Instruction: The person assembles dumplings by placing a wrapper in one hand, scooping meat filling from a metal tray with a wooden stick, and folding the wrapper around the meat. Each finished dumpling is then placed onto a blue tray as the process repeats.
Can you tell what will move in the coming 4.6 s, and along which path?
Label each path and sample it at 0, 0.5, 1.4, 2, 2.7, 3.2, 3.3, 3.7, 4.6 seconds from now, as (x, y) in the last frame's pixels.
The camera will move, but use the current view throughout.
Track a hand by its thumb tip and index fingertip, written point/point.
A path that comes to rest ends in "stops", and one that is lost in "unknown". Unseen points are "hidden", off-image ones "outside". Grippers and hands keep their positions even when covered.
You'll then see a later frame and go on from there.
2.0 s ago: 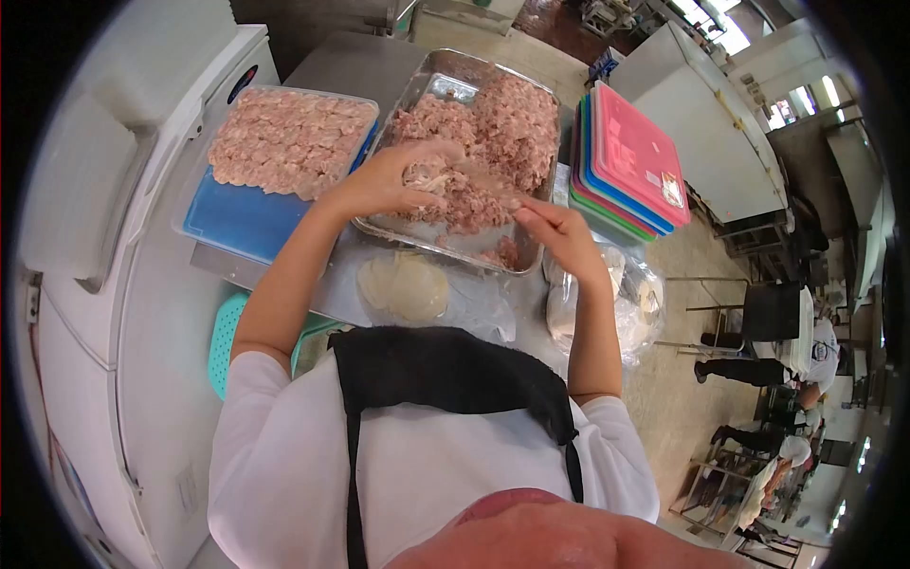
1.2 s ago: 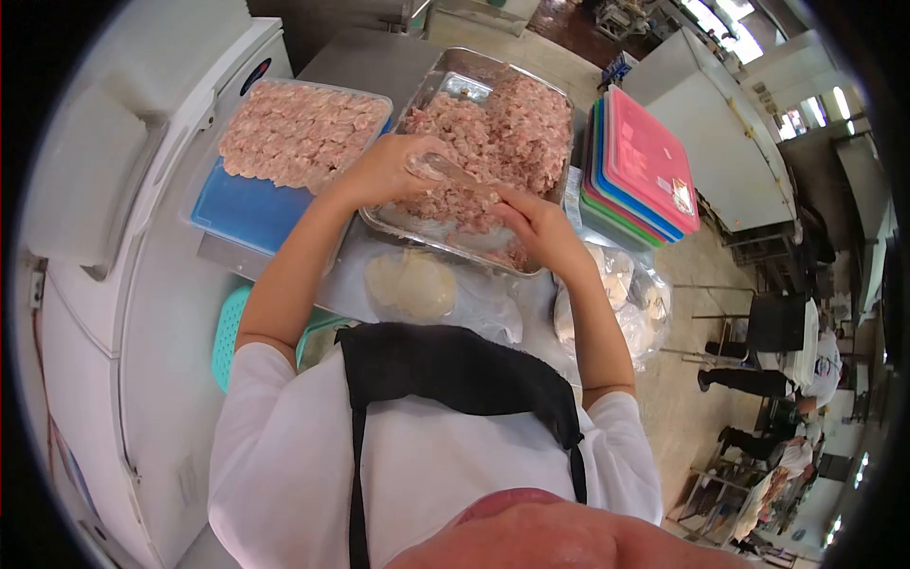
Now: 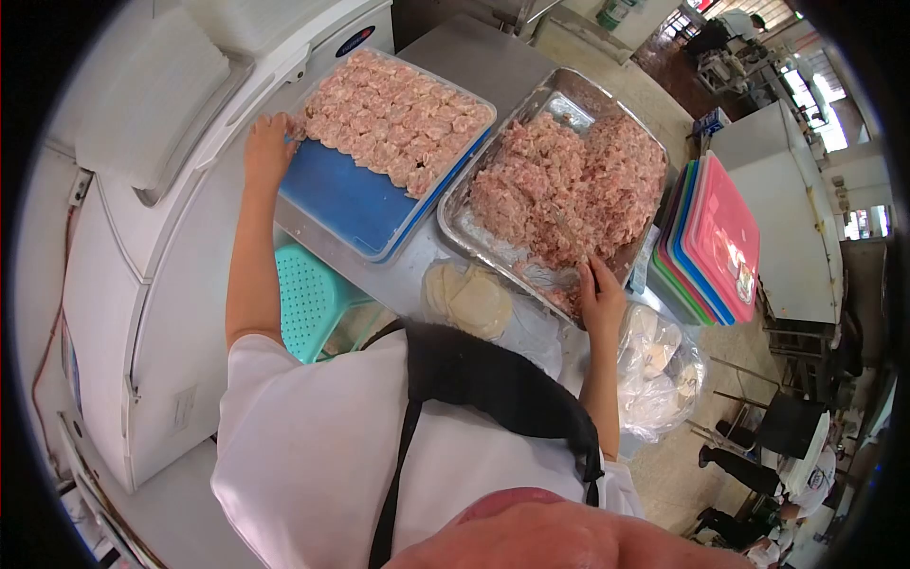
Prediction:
wooden spreading stick: (574, 245) (576, 246) (580, 238) (579, 240) (577, 241) (583, 264) (581, 253) (627, 244) (601, 270)
open-topped meat dumpling: (296, 128) (291, 115) (293, 120) (297, 115) (272, 112) (545, 243) (542, 225) (544, 219) (559, 232)
left hand: (293, 142)/(286, 125) (291, 129)/(288, 110) (297, 132)/(289, 113) (296, 136)/(295, 109) (288, 125)/(282, 107) (550, 290)/(578, 250) (545, 261)/(555, 224) (560, 252)/(577, 195) (560, 267)/(611, 168)
right hand: (585, 269)/(591, 259) (585, 268)/(592, 260) (587, 269)/(592, 259) (586, 270)/(592, 260) (586, 268)/(593, 258) (610, 301)/(612, 281) (611, 296)/(620, 275) (651, 291)/(647, 278) (626, 306)/(619, 298)

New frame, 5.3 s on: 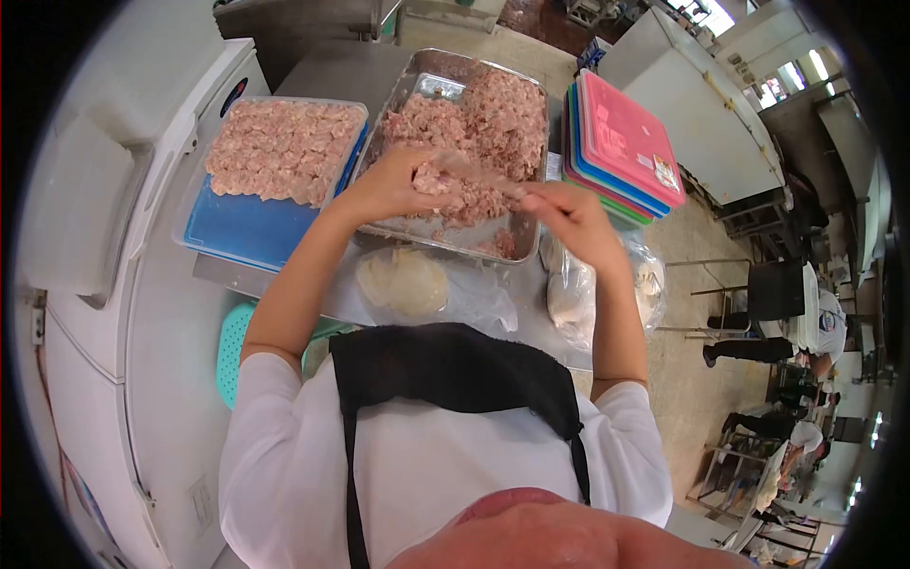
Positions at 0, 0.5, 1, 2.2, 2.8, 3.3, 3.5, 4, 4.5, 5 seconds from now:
wooden spreading stick: (491, 179) (490, 159) (489, 172) (483, 185) (484, 186) stops
open-topped meat dumpling: (434, 179) (423, 175) (277, 152) (197, 183) (197, 187) (206, 182) stops
left hand: (451, 209)/(462, 161) (438, 201)/(438, 164) (293, 169)/(284, 141) (202, 189)/(182, 152) (198, 208)/(186, 189) (243, 198)/(243, 188) (385, 211)/(403, 191) (366, 189)/(364, 163) (258, 194)/(233, 158) (272, 199)/(265, 155)
right hand: (527, 205)/(522, 192) (534, 186)/(534, 168) (505, 193)/(507, 184) (500, 205)/(502, 197) (501, 205)/(503, 197) (500, 204)/(503, 196) (500, 204)/(503, 195) (508, 205)/(507, 205) (502, 212)/(506, 205) (503, 211)/(506, 204)

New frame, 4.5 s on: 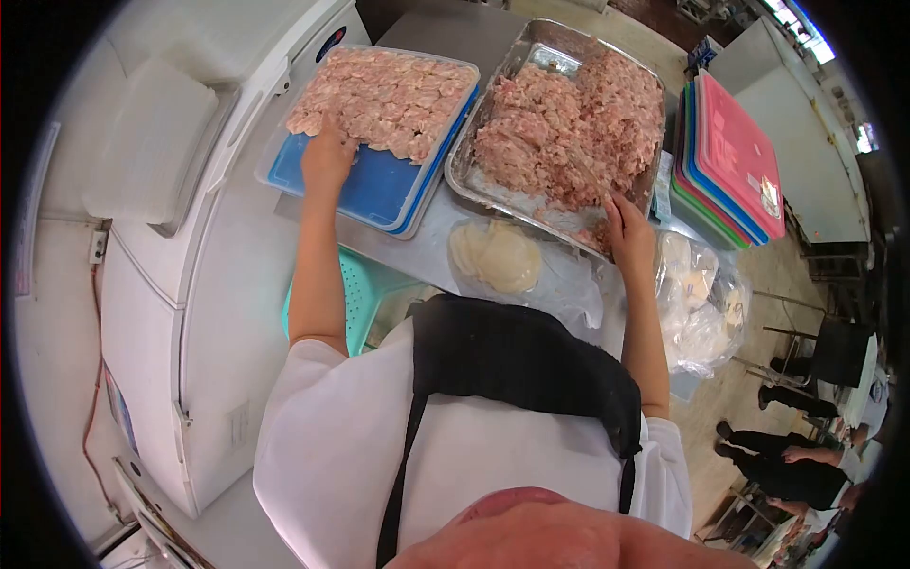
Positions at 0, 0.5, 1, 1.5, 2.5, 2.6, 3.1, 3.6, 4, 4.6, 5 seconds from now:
wooden spreading stick: (593, 181) (599, 181) (622, 202) (619, 185) (586, 208) (569, 206) (596, 169) (562, 156) (553, 162) (590, 187) (623, 229)
round wrapper made into a dumpling: hidden hidden hidden (518, 259) (505, 219) (502, 217) (533, 152) (521, 142) (516, 139) (547, 161) (583, 208)
left hand: (353, 143)/(329, 103) (369, 150)/(365, 104) (408, 168)/(417, 133) (520, 277)/(529, 261) (508, 228)/(518, 215) (492, 204)/(503, 194) (499, 116)/(538, 121) (473, 105)/(527, 111) (484, 92)/(525, 106) (558, 199)/(575, 154) (583, 237)/(627, 179)
right hand: (610, 206)/(615, 198) (612, 205)/(616, 197) (633, 209)/(640, 215) (627, 198)/(632, 199) (607, 218)/(616, 222) (585, 214)/(596, 218) (610, 192)/(601, 204) (596, 201)/(596, 185) (593, 191)/(593, 170) (632, 245)/(628, 217) (660, 273)/(653, 248)

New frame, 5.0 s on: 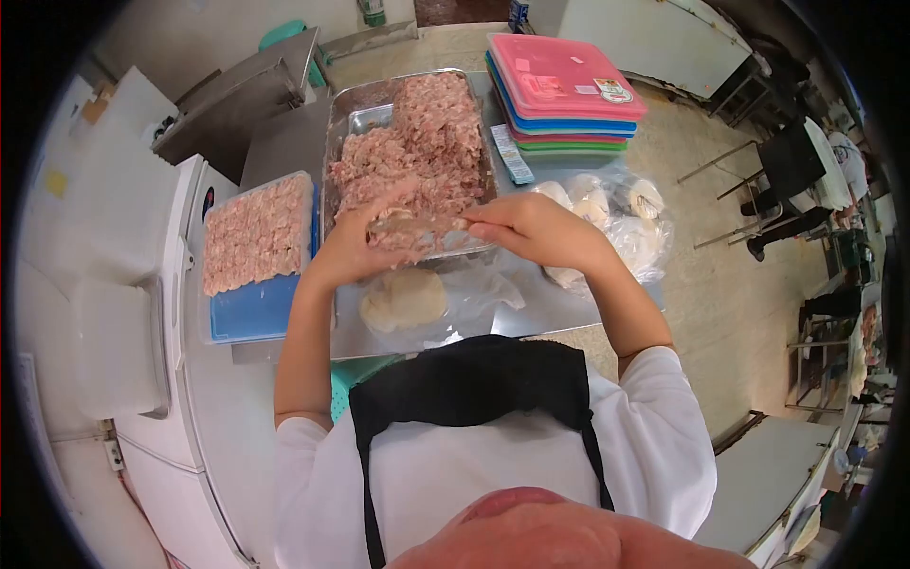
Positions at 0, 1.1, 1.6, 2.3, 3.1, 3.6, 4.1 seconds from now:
wooden spreading stick: (427, 225) (451, 190) (439, 191) (394, 216) (335, 266) (455, 286) (455, 272)
round wrapper made into a dumpling: (394, 232) (420, 203) (400, 212) (364, 236) (249, 297) (293, 290) (290, 290)
left hand: (410, 252)/(413, 186) (446, 209)/(437, 176) (429, 221)/(412, 193) (396, 249)/(381, 216) (265, 317)/(252, 290) (298, 299)/(279, 260) (294, 300)/(273, 257)
right hand: (479, 234)/(468, 219) (499, 192)/(483, 178) (490, 190)/(475, 176) (457, 224)/(450, 200) (373, 293)/(374, 265) (469, 320)/(475, 304) (469, 306)/(472, 290)

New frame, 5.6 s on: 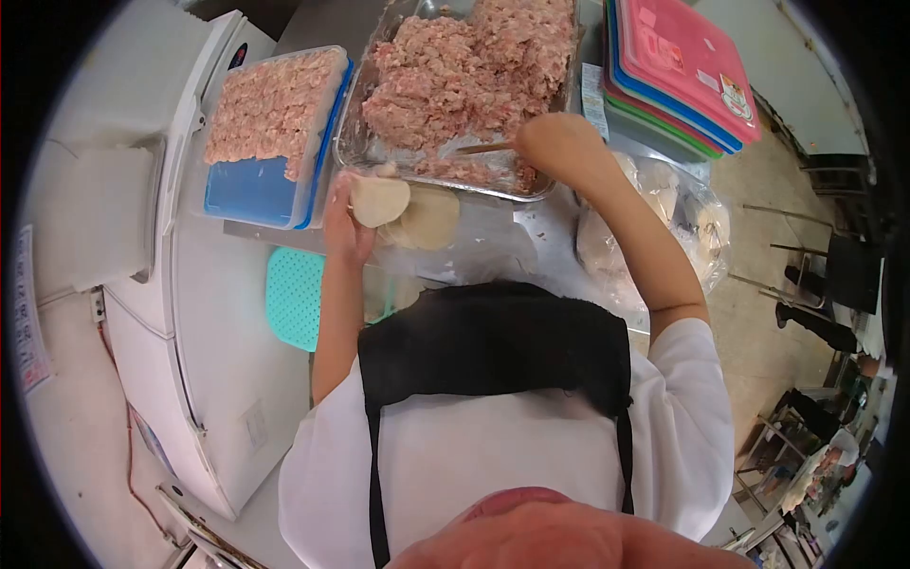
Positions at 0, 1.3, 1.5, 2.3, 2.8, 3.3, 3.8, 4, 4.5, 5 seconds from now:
wooden spreading stick: (489, 147) (419, 114) (463, 105) (496, 106) (512, 113) (390, 170) (373, 208) (477, 238) (486, 189) (494, 175)
round wrapper made into a dumpling: (378, 199) (398, 100) (403, 92) (431, 117) (412, 134) (331, 168) (234, 182) (256, 175) (275, 175) (277, 170)
left hand: (348, 181)/(356, 169) (341, 70)/(403, 64) (356, 66)/(400, 54) (465, 137)/(459, 116) (449, 158)/(438, 112) (358, 195)/(349, 146) (244, 204)/(236, 167) (258, 191)/(249, 154) (282, 180)/(268, 135) (323, 185)/(325, 164)
right hand: (527, 153)/(538, 155) (475, 162)/(474, 126) (516, 143)/(516, 115) (554, 130)/(543, 108) (582, 152)/(563, 126) (461, 199)/(460, 163) (402, 249)/(410, 222) (487, 285)/(499, 263) (521, 217)/(536, 216) (530, 178)/(535, 179)

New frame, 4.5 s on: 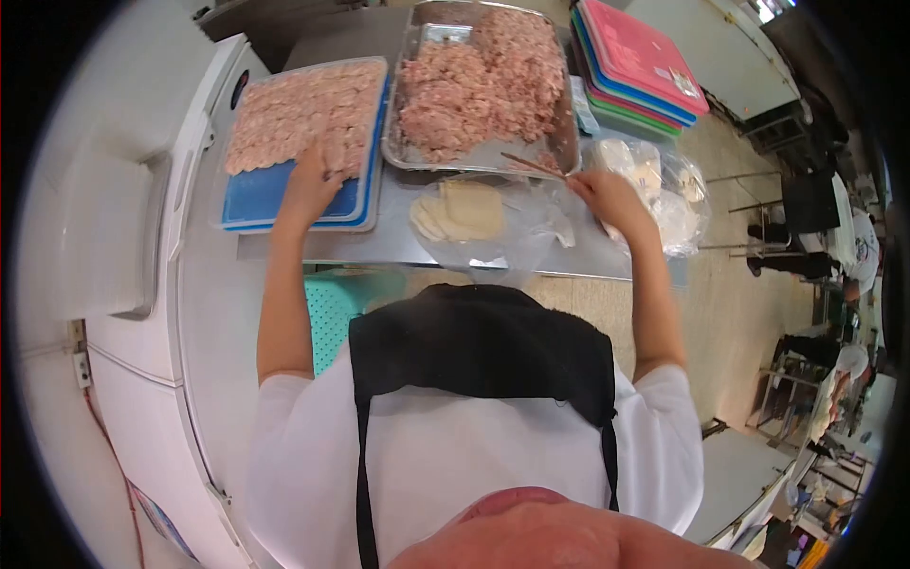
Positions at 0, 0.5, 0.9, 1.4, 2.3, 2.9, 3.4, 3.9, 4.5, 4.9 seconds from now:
wooden spreading stick: (537, 168) (537, 159) (541, 161) (520, 155) (509, 101) (554, 103) (579, 100) (551, 101) (570, 110) (525, 114)
round wrapper made into a dumpling: hidden (504, 194) (491, 199) (468, 175) (436, 90) (495, 91) (554, 83) (512, 105) (536, 105) (488, 121)
left hand: (340, 171)/(328, 124) (417, 155)/(414, 139) (483, 205)/(481, 186) (446, 183)/(444, 180) (398, 80)/(427, 70) (433, 62)/(471, 65) (551, 99)/(526, 47) (516, 121)/(503, 98) (543, 136)/(535, 84) (504, 142)/(496, 110)
right hand: (573, 184)/(579, 185) (566, 158)/(567, 160) (570, 173)/(570, 171) (554, 155)/(556, 157) (523, 107)/(515, 126) (589, 128)/(580, 105) (611, 118)/(594, 132) (588, 113)/(575, 102) (611, 130)/(595, 117) (587, 134)/(578, 117)

